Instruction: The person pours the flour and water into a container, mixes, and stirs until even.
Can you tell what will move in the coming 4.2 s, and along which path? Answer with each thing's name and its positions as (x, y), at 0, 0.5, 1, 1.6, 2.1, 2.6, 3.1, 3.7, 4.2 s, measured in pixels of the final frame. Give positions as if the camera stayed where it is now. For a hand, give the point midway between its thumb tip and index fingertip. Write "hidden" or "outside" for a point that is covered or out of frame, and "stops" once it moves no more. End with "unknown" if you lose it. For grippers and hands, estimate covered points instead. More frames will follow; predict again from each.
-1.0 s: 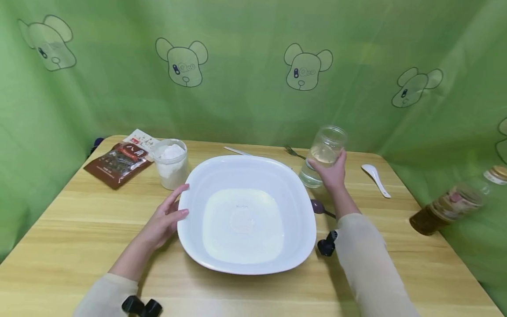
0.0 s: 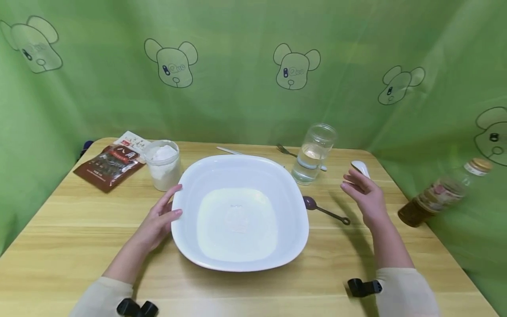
dark brown long-handled spoon: (324, 210) (324, 210) (324, 210) (324, 210) (323, 209) (324, 208) (327, 207) (331, 187) (303, 178)
right hand: (358, 180) (361, 194) (354, 207) (348, 213) (347, 214) (349, 214) (353, 211) (356, 197) (333, 177)

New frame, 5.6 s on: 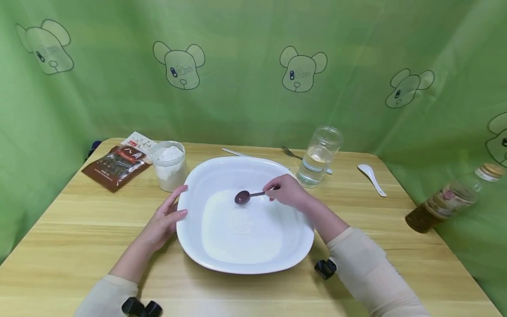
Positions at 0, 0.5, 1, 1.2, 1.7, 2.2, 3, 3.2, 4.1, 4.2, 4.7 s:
dark brown long-handled spoon: (257, 194) (256, 196) (254, 196) (252, 198) (251, 199) (245, 197) (276, 210) (281, 201) (273, 233) (288, 213) (233, 205)
right hand: (277, 192) (281, 197) (282, 195) (279, 196) (278, 196) (271, 196) (300, 203) (303, 196) (296, 220) (308, 207) (261, 204)

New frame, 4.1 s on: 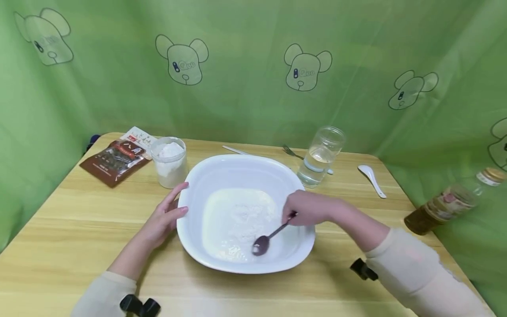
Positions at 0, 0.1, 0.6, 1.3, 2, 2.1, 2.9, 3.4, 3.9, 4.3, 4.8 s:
dark brown long-handled spoon: (274, 232) (289, 212) (234, 204) (268, 189) (271, 191) (271, 191) (277, 196) (260, 231) (248, 194) (269, 228) (239, 201)
right hand: (297, 220) (310, 207) (262, 203) (290, 189) unknown

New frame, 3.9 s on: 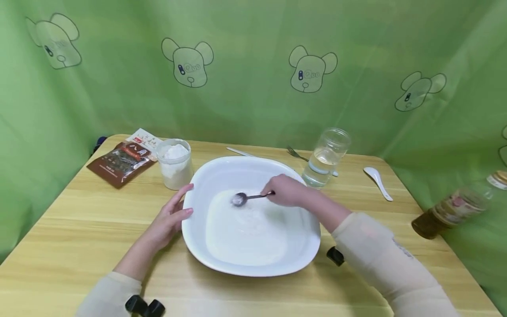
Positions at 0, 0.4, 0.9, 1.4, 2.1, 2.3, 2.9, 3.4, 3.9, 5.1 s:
dark brown long-handled spoon: (253, 196) (273, 231) (243, 202) (284, 208) (268, 239) (262, 236) (245, 225) (271, 198) (265, 220) (269, 197)
right hand: (278, 199) (296, 222) (270, 203) (305, 204) (293, 229) unknown

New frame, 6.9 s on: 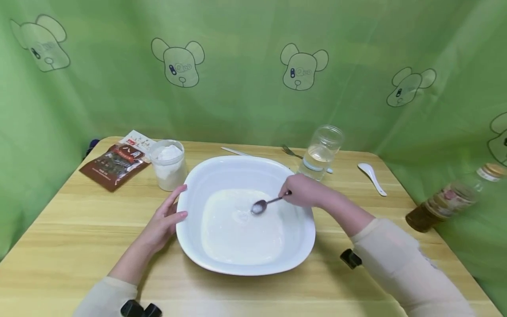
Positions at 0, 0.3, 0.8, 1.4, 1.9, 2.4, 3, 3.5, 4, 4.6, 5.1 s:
dark brown long-handled spoon: (272, 201) (238, 202) (276, 204) (268, 237) (233, 199) (275, 203) (267, 214) (233, 204) (272, 199) (273, 213) (228, 214)
right hand: (293, 198) (265, 202) (294, 202) (290, 226) (259, 200) (296, 204) (289, 210) (260, 206) (289, 197) (293, 209) (254, 213)

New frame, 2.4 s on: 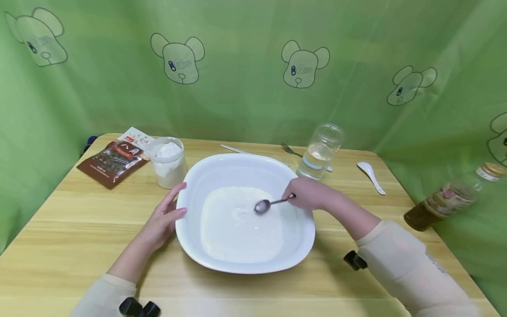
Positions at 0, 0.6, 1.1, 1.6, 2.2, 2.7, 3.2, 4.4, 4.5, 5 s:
dark brown long-handled spoon: (275, 202) (267, 212) (233, 203) (272, 197) (273, 211) (228, 212) (273, 195) (258, 235) (273, 225) (230, 208)
right hand: (296, 202) (289, 208) (260, 205) (289, 195) (293, 207) (254, 211) (294, 196) (282, 225) (295, 216) (258, 207)

